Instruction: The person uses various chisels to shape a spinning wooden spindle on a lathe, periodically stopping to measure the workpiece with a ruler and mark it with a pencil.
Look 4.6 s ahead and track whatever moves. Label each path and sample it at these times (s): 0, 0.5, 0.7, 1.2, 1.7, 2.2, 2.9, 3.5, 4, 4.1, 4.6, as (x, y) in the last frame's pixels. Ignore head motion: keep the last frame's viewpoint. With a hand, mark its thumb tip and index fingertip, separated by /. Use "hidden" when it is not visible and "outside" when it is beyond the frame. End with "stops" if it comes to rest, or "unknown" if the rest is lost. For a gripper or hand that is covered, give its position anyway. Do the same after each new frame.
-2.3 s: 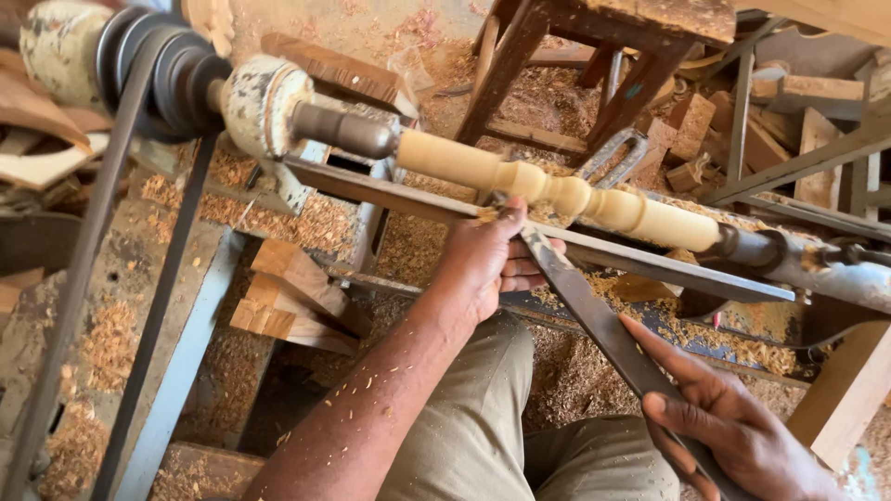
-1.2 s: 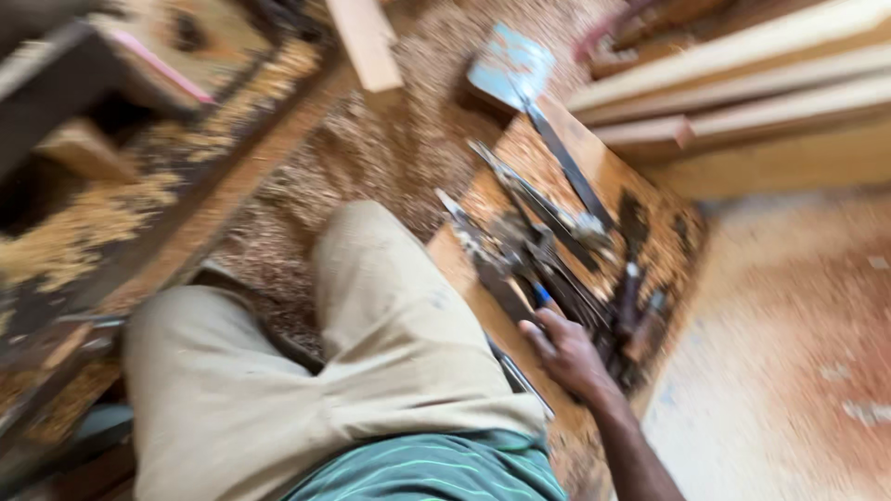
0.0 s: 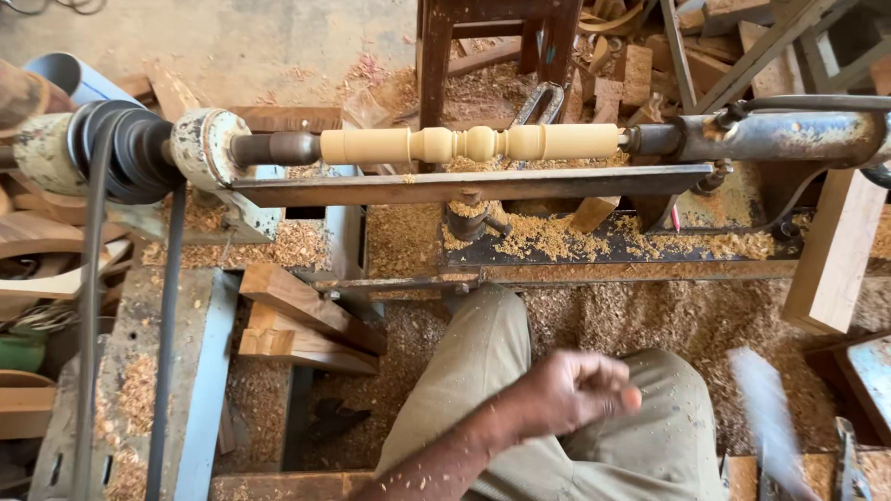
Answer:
wide flat chisel with wooden handle and blue collar: (774, 443) (559, 279) (568, 255) (571, 250) (566, 255) (552, 260) (523, 272) (512, 275) (546, 267) stops
left hand: (635, 401)/(629, 381) (499, 201)/(512, 219) (501, 188)/(513, 205) (500, 184)/(514, 210) (499, 187)/(512, 208) (494, 187)/(505, 211) (484, 183)/(488, 209) (481, 184)/(487, 208) (495, 181)/(505, 206) stops
right hand: (672, 454)/(697, 410) (546, 282)/(550, 234) (551, 259)/(551, 213) (564, 256)/(560, 219) (550, 254)/(547, 212) (534, 261)/(539, 216) (507, 282)/(522, 235) (506, 264)/(513, 222) (552, 259)/(541, 225) (554, 249)/(540, 217) (556, 258)/(545, 223)

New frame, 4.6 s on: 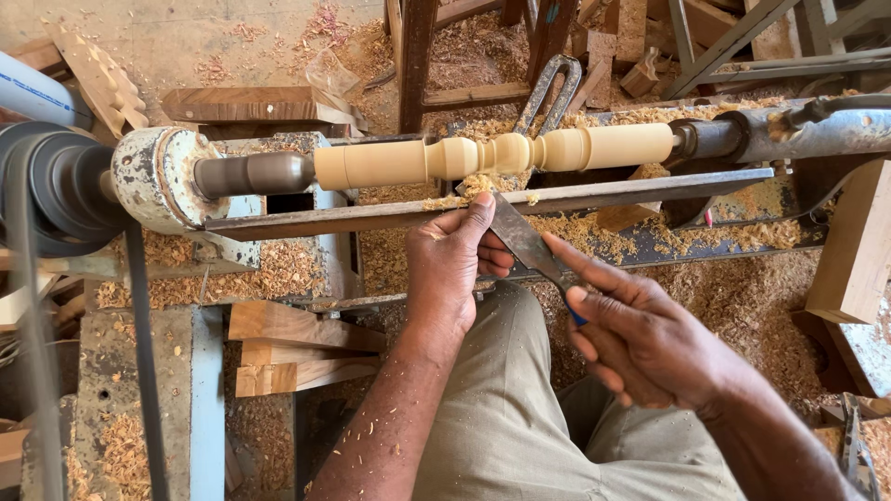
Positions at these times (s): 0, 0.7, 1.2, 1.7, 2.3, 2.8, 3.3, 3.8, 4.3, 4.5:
wide flat chisel with wooden handle and blue collar: (565, 294) (520, 311) (495, 317) (459, 316) (509, 315) (540, 308) (585, 281) (548, 302) (505, 317) (492, 318)
left hand: (487, 197)/(499, 225) (469, 198)/(481, 221) (456, 197)/(464, 221) (446, 199)/(452, 206) (464, 199)/(471, 226) (475, 196)/(485, 225) (497, 190)/(508, 219) (483, 198)/(490, 228) (464, 200)/(471, 226) (459, 199)/(466, 219)
right hand: (578, 295)/(552, 241) (521, 316)/(519, 254) (491, 327)/(499, 258) (450, 330)/(484, 273) (502, 322)/(508, 260) (546, 314)/(534, 255) (600, 278)/(562, 227) (554, 306)/(539, 251) (500, 325)/(507, 263) (488, 332)/(499, 262)

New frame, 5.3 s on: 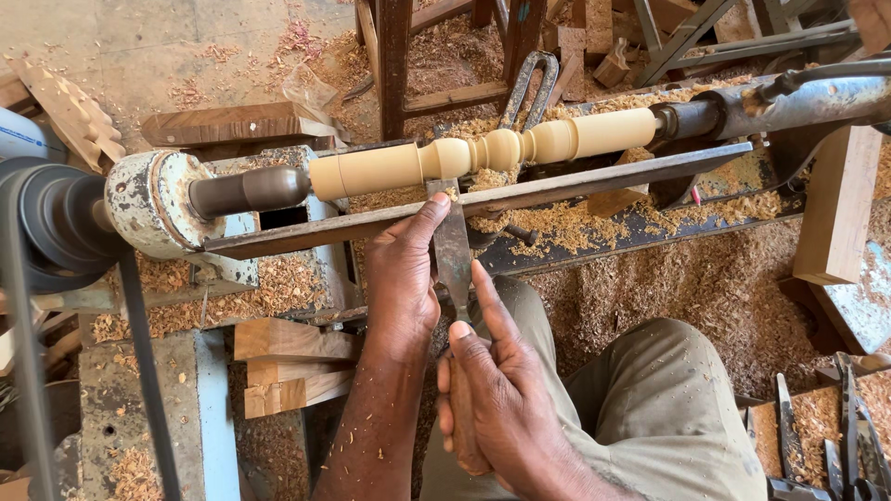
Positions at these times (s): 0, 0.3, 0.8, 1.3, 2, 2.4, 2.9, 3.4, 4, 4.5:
wide flat chisel with wooden handle and blue collar: (459, 317) (453, 318) (488, 313) (540, 298) (561, 287) (584, 298) (559, 293) (532, 284) (506, 279) (483, 273)
left hand: (438, 203)/(445, 209) (436, 205)/(442, 207) (445, 204)/(455, 219) (472, 199)/(482, 225) (502, 193)/(505, 220) (574, 206)/(590, 223) (562, 198)/(572, 228) (548, 191)/(557, 220) (543, 189)/(547, 221) (533, 188)/(531, 230)
right hand: (459, 333)/(480, 268) (452, 335)/(476, 269) (489, 330)/(491, 261) (551, 308)/(530, 251) (578, 306)/(552, 250) (589, 284)/(588, 223) (566, 275)/(581, 216) (538, 263)/(565, 213) (514, 255)/(556, 212) (495, 241)/(540, 209)

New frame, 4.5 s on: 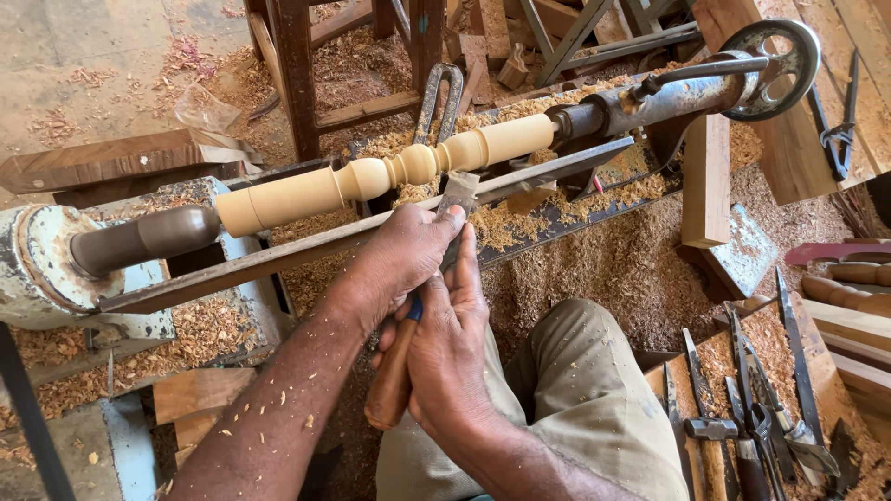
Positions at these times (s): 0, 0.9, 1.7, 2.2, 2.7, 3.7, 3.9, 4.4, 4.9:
wide flat chisel with wooden handle and blue collar: (420, 298) (435, 303) (500, 300) (527, 298) (514, 301) (441, 307) (431, 308) (416, 303) (424, 301)
left hand: (459, 206)/(462, 246) (464, 210)/(465, 252) (493, 211)/(499, 245) (504, 205)/(511, 253) (502, 207)/(508, 252) (462, 215)/(470, 251) (458, 217)/(462, 253) (462, 210)/(463, 252) (464, 207)/(463, 252)
right hand: (428, 268)/(468, 227) (438, 272)/(476, 224) (499, 280)/(510, 226) (524, 276)/(517, 221) (511, 278)/(514, 224) (444, 280)/(478, 229) (433, 280)/(470, 234) (421, 277)/(464, 230) (427, 273)/(465, 225)

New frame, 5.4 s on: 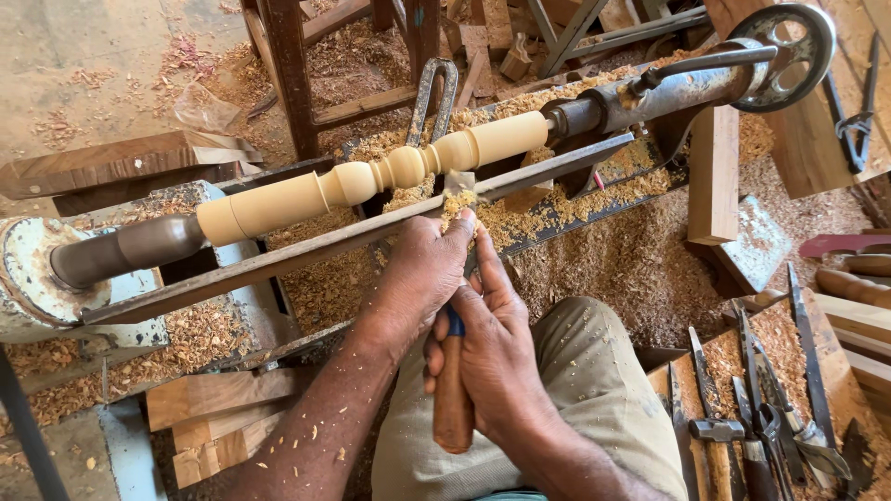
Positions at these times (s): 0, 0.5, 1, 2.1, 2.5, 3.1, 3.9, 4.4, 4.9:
wide flat chisel with wooden handle and blue collar: (455, 306) (489, 306) (517, 301) (519, 303) (504, 304) (449, 310) (410, 306) (420, 310) (463, 314)
left hand: (469, 211)/(473, 245) (484, 212)/(490, 243) (499, 204)/(503, 246) (488, 208)/(498, 254) (487, 211)/(495, 253) (459, 211)/(473, 245) (449, 209)/(450, 251) (457, 210)/(455, 254) (474, 214)/(482, 253)
right hand: (455, 283)/(476, 227) (487, 279)/(497, 223) (517, 278)/(513, 217) (514, 280)/(501, 222) (504, 283)/(501, 222) (452, 284)/(471, 229) (412, 276)/(458, 230) (418, 281)/(459, 230) (462, 286)/(482, 229)

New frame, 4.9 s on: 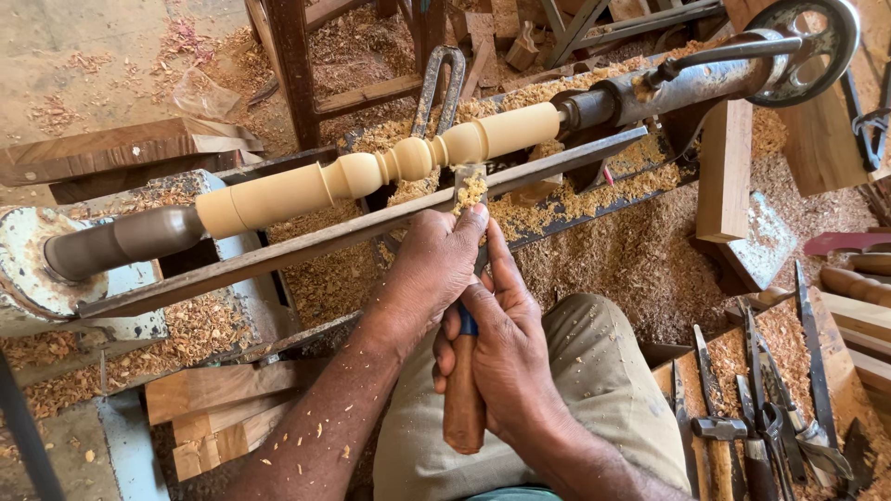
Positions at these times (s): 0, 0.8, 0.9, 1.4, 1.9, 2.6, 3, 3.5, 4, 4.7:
wide flat chisel with wooden handle and blue collar: (466, 306) (582, 330) (603, 356) (605, 373) (539, 262) (544, 223) (542, 222) (538, 227) (527, 247) (487, 290)
left hand: (478, 205)/(486, 245) (470, 175)/(453, 175) (452, 150)/(435, 121) (501, 245)/(484, 267) (440, 214)/(450, 233) (441, 185)/(460, 206) (440, 182)/(459, 204) (440, 182)/(457, 208) (440, 190)/(451, 210) (420, 196)/(430, 221)
right hand: (466, 279)/(487, 220) (576, 328)/(576, 256) (592, 349)/(595, 279) (585, 381)/(583, 304) (531, 279)/(502, 222) (543, 234)/(522, 200) (544, 234)/(523, 200) (536, 240)/(504, 191) (532, 256)/(501, 202) (480, 313)/(475, 242)

